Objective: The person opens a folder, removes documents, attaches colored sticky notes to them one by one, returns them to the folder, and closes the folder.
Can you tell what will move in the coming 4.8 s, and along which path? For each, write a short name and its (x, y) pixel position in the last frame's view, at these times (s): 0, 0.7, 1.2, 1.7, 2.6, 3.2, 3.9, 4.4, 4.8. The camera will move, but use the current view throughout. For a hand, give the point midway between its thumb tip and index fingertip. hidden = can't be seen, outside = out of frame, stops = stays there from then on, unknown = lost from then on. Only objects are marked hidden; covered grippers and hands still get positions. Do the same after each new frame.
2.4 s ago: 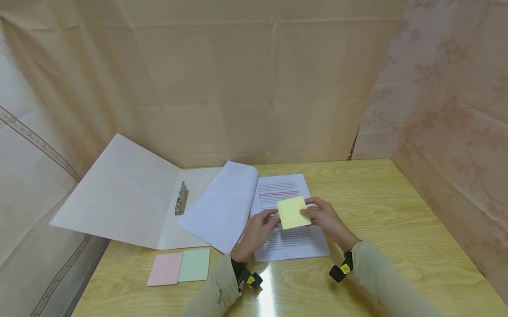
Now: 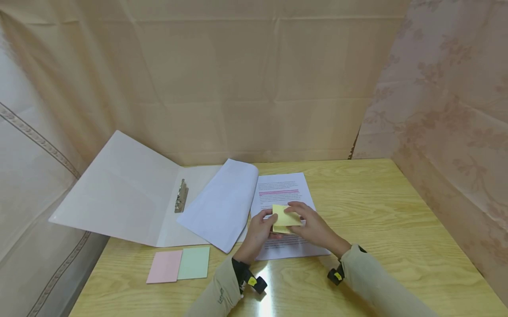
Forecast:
yellow sticky note pad: (285, 222) (287, 226) (287, 229) (278, 229) (255, 226) (250, 236) (243, 253) (237, 266) (230, 269)
single yellow sticky note: (287, 216) (289, 218) (288, 216) (319, 187) (316, 197) (316, 198) (316, 199) stops
left hand: (278, 212) (280, 211) (283, 219) (273, 224) (251, 217) (245, 223) (240, 240) (233, 254) (223, 258)
right hand: (287, 219) (292, 214) (290, 216) (316, 194) (317, 202) (317, 205) stops

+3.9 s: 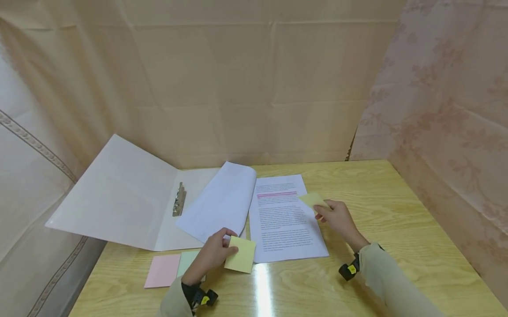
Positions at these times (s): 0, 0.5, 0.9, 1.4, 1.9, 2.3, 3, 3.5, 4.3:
yellow sticky note pad: (240, 254) (235, 267) (229, 270) (226, 270) stops
single yellow sticky note: (314, 201) (312, 202) (311, 203) (312, 203) (310, 204) (308, 205) (304, 207) (300, 210) (289, 218)
left hand: (238, 242) (232, 257) (222, 261) (220, 257) (228, 240) (231, 228) (244, 222) (256, 220) (274, 218)
right hand: (316, 209) (316, 209) (315, 210) (316, 211) (314, 211) (312, 210) (309, 210) (305, 212) (297, 219)

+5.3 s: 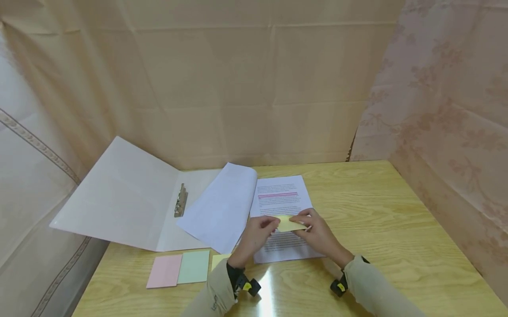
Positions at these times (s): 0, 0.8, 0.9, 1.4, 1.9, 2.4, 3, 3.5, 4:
single yellow sticky note: (289, 223) (286, 225) stops
left hand: (280, 220) (278, 221) (278, 221) (277, 225) (276, 227) (276, 229) (280, 232) (278, 233) (282, 228)

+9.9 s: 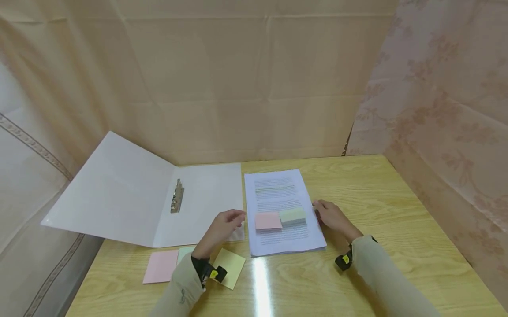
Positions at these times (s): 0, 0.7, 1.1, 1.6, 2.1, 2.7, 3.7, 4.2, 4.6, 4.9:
left hand: (246, 215) (251, 216) (253, 214) (255, 215) (252, 214) (253, 214) (237, 210) (213, 201) (181, 191) (178, 197)
right hand: (314, 204) (308, 211) (306, 216) (306, 214) (307, 209) (302, 215) stops

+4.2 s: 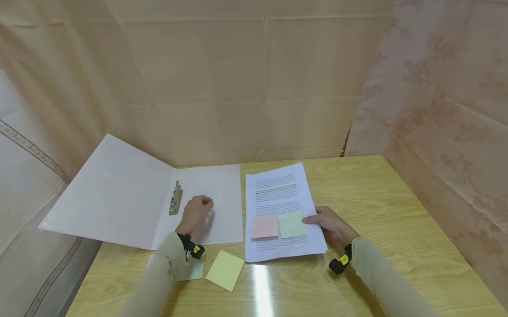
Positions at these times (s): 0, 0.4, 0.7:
left hand: (212, 203) (180, 193) (177, 199)

